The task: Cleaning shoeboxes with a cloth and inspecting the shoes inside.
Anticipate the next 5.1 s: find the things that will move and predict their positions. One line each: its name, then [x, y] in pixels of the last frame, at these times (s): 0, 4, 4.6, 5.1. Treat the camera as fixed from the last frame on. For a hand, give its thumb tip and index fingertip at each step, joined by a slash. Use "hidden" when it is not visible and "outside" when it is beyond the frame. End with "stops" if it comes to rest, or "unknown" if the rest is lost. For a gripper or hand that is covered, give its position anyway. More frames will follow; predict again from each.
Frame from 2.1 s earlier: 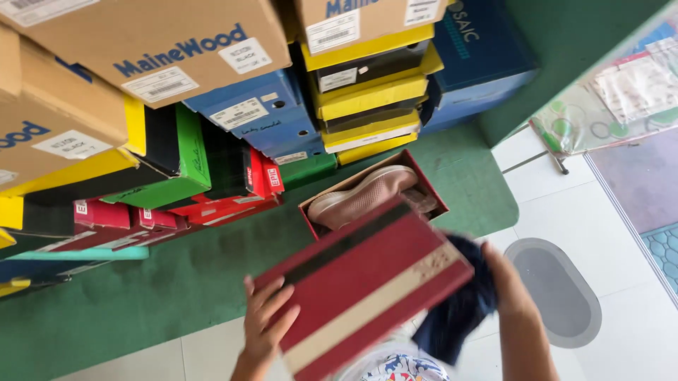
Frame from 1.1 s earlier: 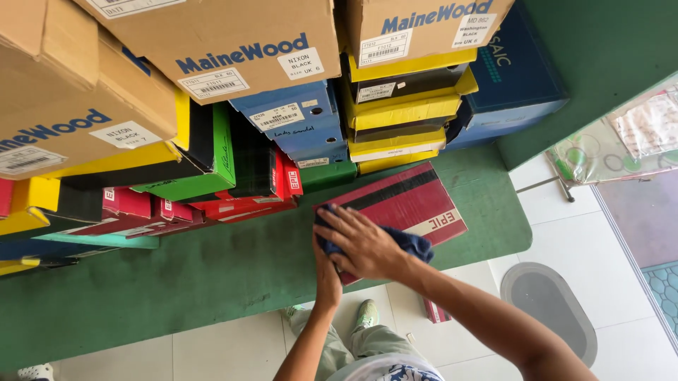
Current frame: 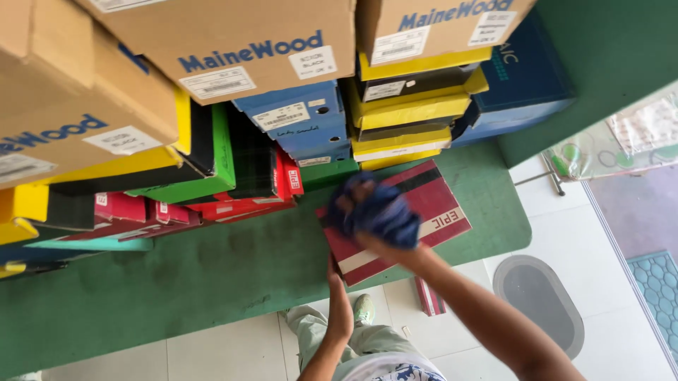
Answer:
dark blue cloth: [376, 214] outside [441, 334] [459, 344]
narrow maroon striped shoebox: [429, 297] [429, 297] [429, 297] [460, 310]
left hand: [328, 276]/[332, 252] [279, 353]/[278, 349] [431, 260]/[435, 246] [422, 290]/[411, 282]
right hand: [355, 222]/[347, 201] outside [453, 325]/[451, 326] [468, 329]/[464, 330]

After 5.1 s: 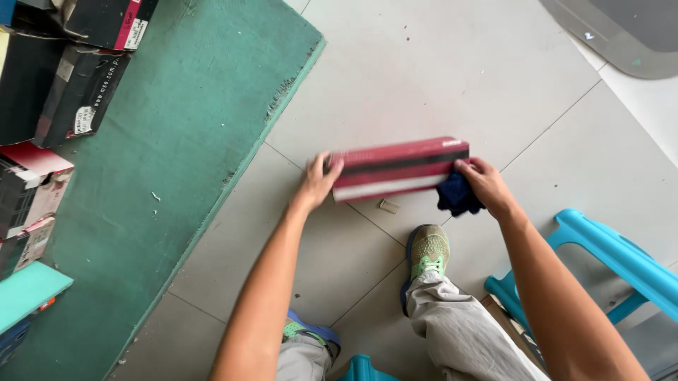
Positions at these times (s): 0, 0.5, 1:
dark blue cloth: [460, 194] [474, 315] outside
narrow maroon striped shoebox: [397, 169] [373, 321] outside
left hand: [343, 160]/[330, 154] [315, 338]/[312, 308] unknown
right hand: [460, 161]/[459, 161] [465, 264]/[454, 265] outside

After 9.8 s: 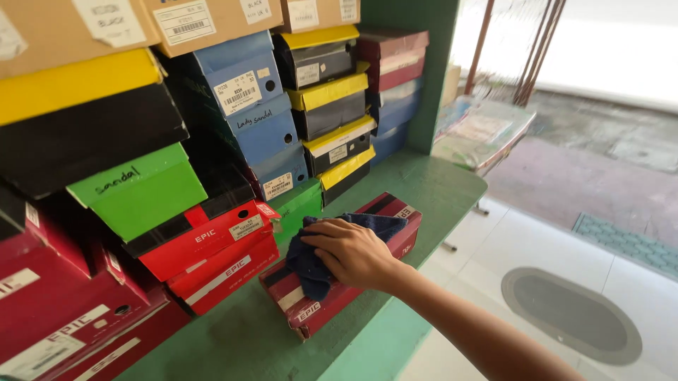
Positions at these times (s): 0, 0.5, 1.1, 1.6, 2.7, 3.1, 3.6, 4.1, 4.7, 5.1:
dark blue cloth: [334, 246] [362, 215] [324, 235] [259, 286] [317, 255] [360, 166] [358, 231] [355, 254] [362, 193] [376, 211]
narrow maroon striped shoebox: [341, 267] [341, 267] [342, 256] [346, 264] [347, 276] [363, 281] [363, 275] [369, 276] [357, 287] [352, 277]
right hand: [318, 253]/[306, 237] [357, 242]/[340, 217] [309, 253]/[294, 226] [262, 280]/[268, 285] [321, 291]/[297, 264] [373, 186]/[362, 166] [347, 274]/[323, 242] [398, 269]/[366, 238] [384, 201]/[375, 180] [394, 238]/[389, 228]

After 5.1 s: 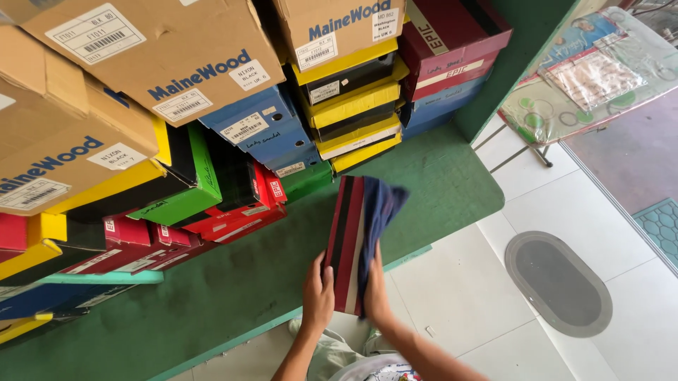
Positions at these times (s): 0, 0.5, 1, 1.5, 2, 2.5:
dark blue cloth: [379, 217] [385, 163] [406, 199] [413, 236] [391, 225] [386, 223]
narrow maroon striped shoebox: [349, 246] [355, 239] [348, 243] [350, 259] [324, 229] [326, 246]
left hand: [331, 267]/[327, 251] [329, 261]/[324, 248] [334, 254]/[327, 234] [344, 273]/[343, 259] [302, 223]/[302, 216] [324, 249]/[329, 226]
right hand: [380, 252]/[385, 234] [367, 178]/[375, 177] [421, 191]/[416, 193] [425, 250]/[413, 242] [392, 211]/[388, 207] [368, 223]/[391, 211]

